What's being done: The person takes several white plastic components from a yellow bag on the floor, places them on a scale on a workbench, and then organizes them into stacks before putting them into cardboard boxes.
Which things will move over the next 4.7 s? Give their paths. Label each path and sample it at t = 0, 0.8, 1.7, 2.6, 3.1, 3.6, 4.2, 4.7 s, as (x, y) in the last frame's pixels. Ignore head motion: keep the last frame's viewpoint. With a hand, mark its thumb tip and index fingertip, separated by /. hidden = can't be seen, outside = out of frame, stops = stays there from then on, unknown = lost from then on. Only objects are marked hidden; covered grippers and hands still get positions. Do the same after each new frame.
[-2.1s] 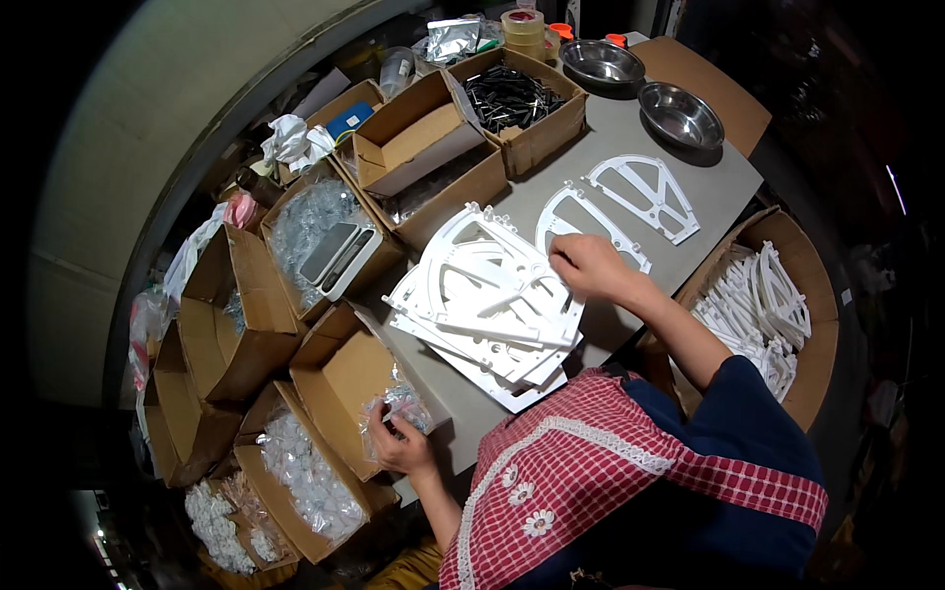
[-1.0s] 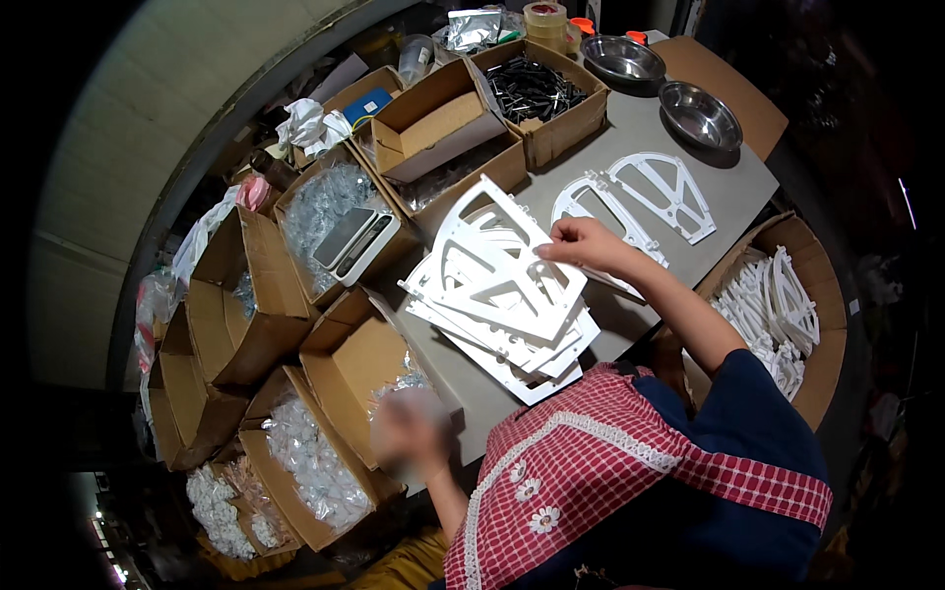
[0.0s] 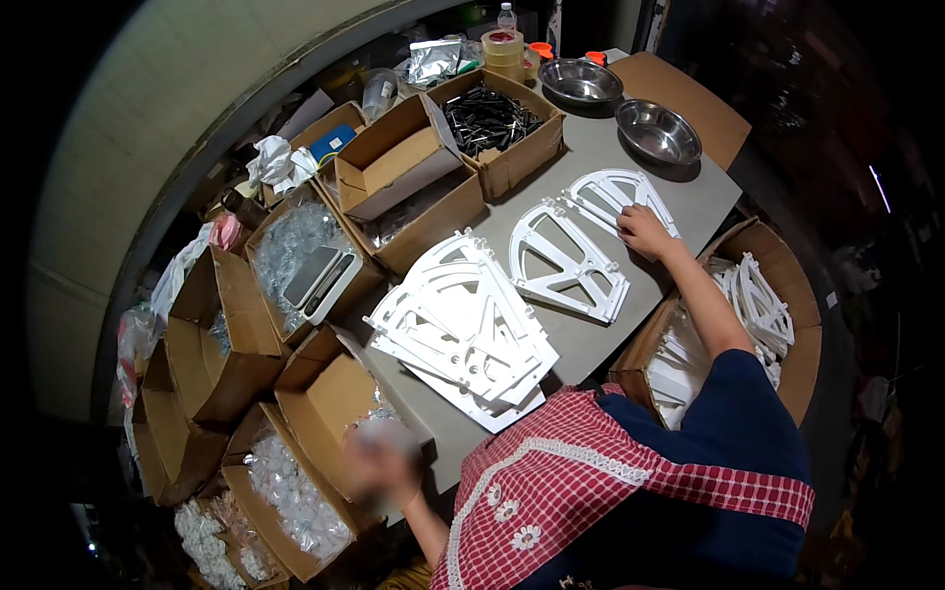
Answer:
white fan-shaped plastic bracket: (623, 202) (673, 191) (701, 182) (701, 182) (701, 182) (692, 190) (697, 193) (690, 185)
left hand: (374, 435)/(353, 429) (360, 435)/(343, 424) (546, 237)/(557, 209) (549, 241)/(559, 212) (541, 247)/(550, 222) (537, 246)/(550, 229) (544, 242)/(557, 224) (550, 238)/(560, 219)
right hand: (622, 234)/(625, 230) (646, 210)/(643, 195) (615, 209)/(601, 188) (659, 229)/(664, 225) (666, 225)/(671, 221) (677, 235)/(679, 225) (677, 235)/(679, 230) (706, 214)/(703, 195)

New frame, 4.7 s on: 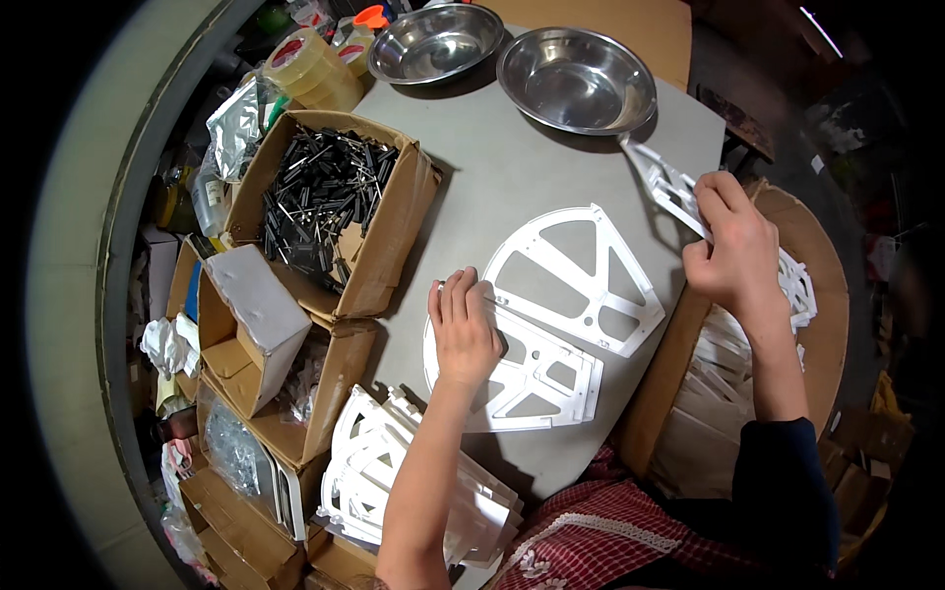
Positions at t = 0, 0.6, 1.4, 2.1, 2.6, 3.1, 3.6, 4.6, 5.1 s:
white fan-shaped plastic bracket: (672, 192) (598, 290) (589, 281) (614, 251) (653, 269) (652, 270) (597, 273) (581, 286) (589, 291)
left hand: (480, 315)/(482, 286) (491, 302)/(492, 283) (492, 301)/(491, 284) (488, 299)/(488, 278) (488, 303)/(488, 283) (487, 302)/(486, 279) (490, 303)/(489, 280) (485, 297)/(489, 274) (298, 470)/(284, 439)
right hand: (706, 243)/(697, 209) (650, 342)/(618, 302) (648, 346)/(610, 315) (680, 331)/(650, 290) (694, 329)/(664, 294) (693, 335)/(674, 302) (679, 328)/(646, 305) (597, 334)/(578, 307) (575, 315)/(576, 293)

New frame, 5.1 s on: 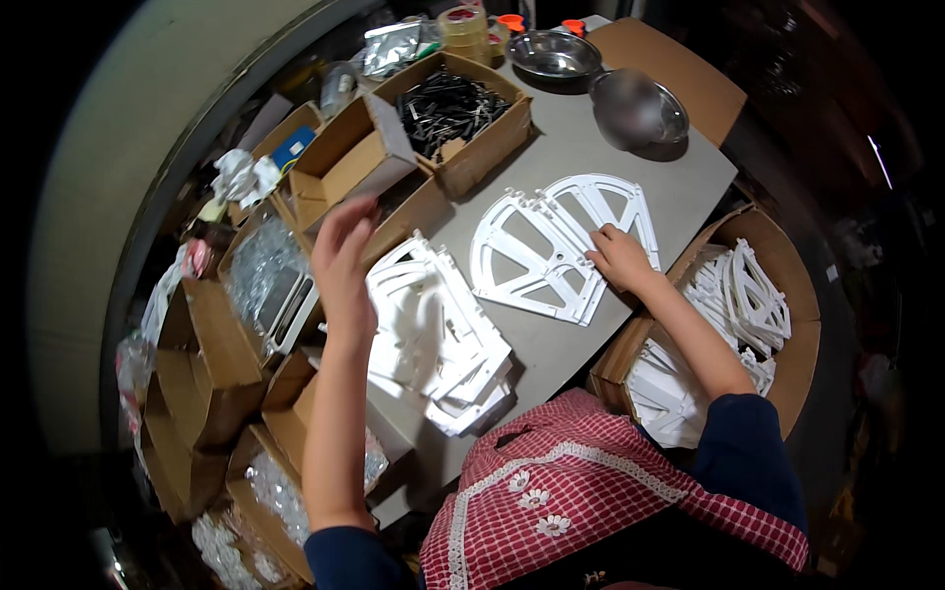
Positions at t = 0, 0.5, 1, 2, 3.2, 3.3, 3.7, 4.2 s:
white fan-shaped plastic bracket: (608, 217) (593, 234) stops
white fan-shaped plastic bracket: (431, 313) (431, 313) (414, 310) (337, 512) (396, 540) (391, 540) (343, 518) (344, 465)
left hand: (368, 225)/(373, 202) (366, 410)/(353, 396) (400, 365)/(386, 375) (394, 561)/(377, 543) outside outside outside outside
right hand: (591, 255)/(596, 241) (510, 256)/(510, 246) (461, 283)/(464, 270) (323, 496)/(266, 516) (319, 541)/(256, 546) (331, 531)/(282, 511) (376, 538)/(345, 528) (368, 457)/(311, 481)

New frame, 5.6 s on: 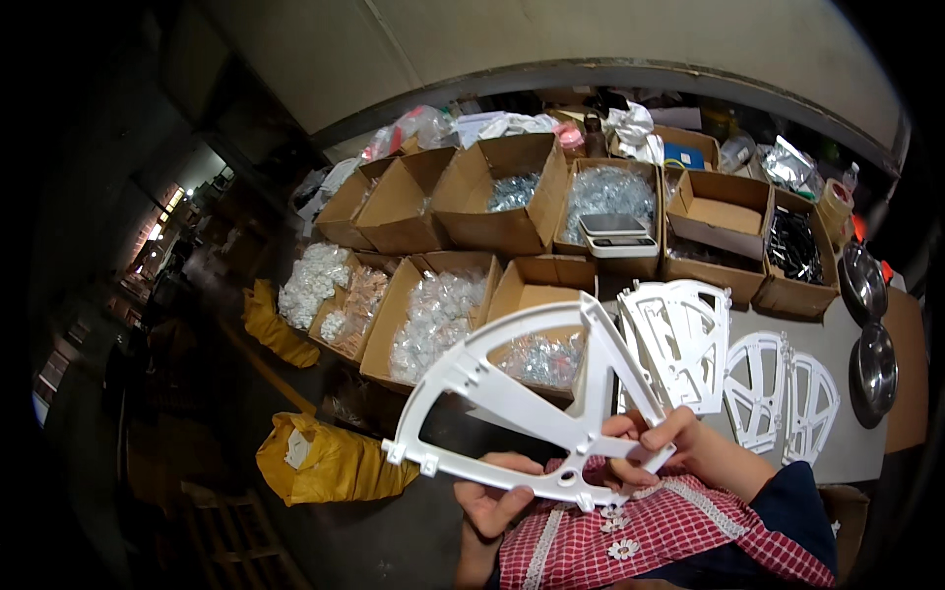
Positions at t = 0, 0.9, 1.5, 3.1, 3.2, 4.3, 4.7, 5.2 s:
white fan-shaped plastic bracket: (532, 406) (612, 342) (688, 341) (820, 405) (818, 406) (814, 397) stops
white fan-shaped plastic bracket: hidden (695, 332) (695, 332) (695, 332) (695, 332) (687, 340) (682, 341) (679, 344)
left hand: (528, 487)/(528, 464) (561, 407)/(562, 387) (664, 368)/(648, 282) (586, 327)/(588, 313) (591, 329)/(593, 315) (618, 366)/(620, 340) (689, 345)/(677, 298) (698, 301)/(692, 297)
right hand: (649, 441)/(577, 457) (685, 397)/(676, 391) (722, 407)/(715, 408) (827, 456)/(828, 462) (825, 458)/(826, 464) (704, 404)/(718, 412) (702, 403)/(705, 422) (703, 405)/(699, 419)

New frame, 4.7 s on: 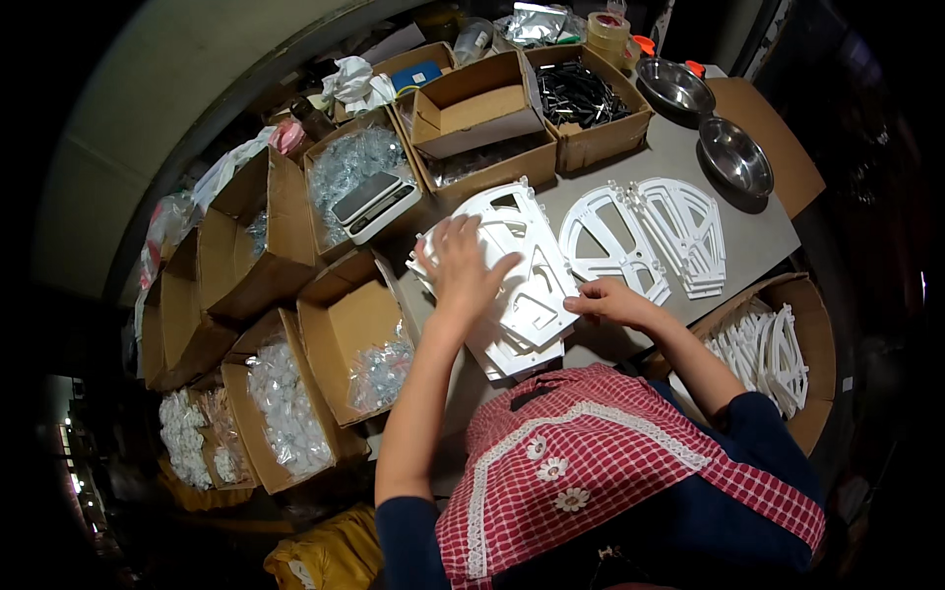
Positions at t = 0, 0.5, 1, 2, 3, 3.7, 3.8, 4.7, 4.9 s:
white fan-shaped plastic bracket: (502, 265) (503, 267) (505, 272) (486, 266) (614, 245) stops
left hand: (515, 261)/(472, 223) (500, 207)/(493, 207) (393, 243)/(395, 232) (406, 242)/(384, 213) (447, 280)/(417, 271) (443, 286)/(434, 285) (444, 289)/(436, 288) (507, 301)/(434, 240) (507, 298)/(430, 240)
right hand: (567, 303)/(584, 316) (570, 304)/(575, 317) (589, 313)/(588, 331) (582, 327)/(593, 322) (664, 279)/(667, 274) (585, 282)/(586, 293) (576, 284)/(577, 291) (591, 326)/(585, 325) (592, 325)/(584, 325)

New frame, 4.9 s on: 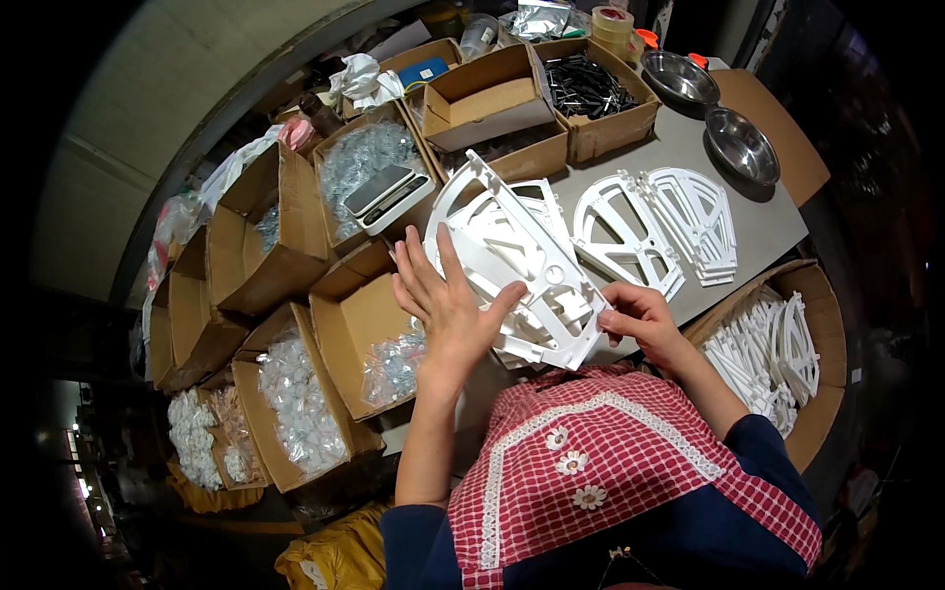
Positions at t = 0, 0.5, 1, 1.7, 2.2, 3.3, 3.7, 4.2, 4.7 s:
white fan-shaped plastic bracket: (511, 265) (494, 309) (488, 305) (575, 224) (621, 234) (634, 242) (633, 235) (632, 237) (619, 237)
left hand: (519, 290)/(439, 232) (455, 255)/(389, 227) (480, 262)/(396, 234) (351, 281)/(354, 270) (382, 304)/(388, 295) (430, 307)/(424, 291) (456, 299)/(453, 285) (443, 296)/(420, 275) (433, 310)/(412, 292)
right hand: (604, 315)/(597, 316) (596, 333)/(587, 333) (588, 340)/(585, 338) (650, 279)/(643, 279) (674, 261)/(672, 266) (689, 266)/(694, 263) (631, 273)/(645, 272) (595, 255)/(627, 219) (636, 228)/(645, 196)

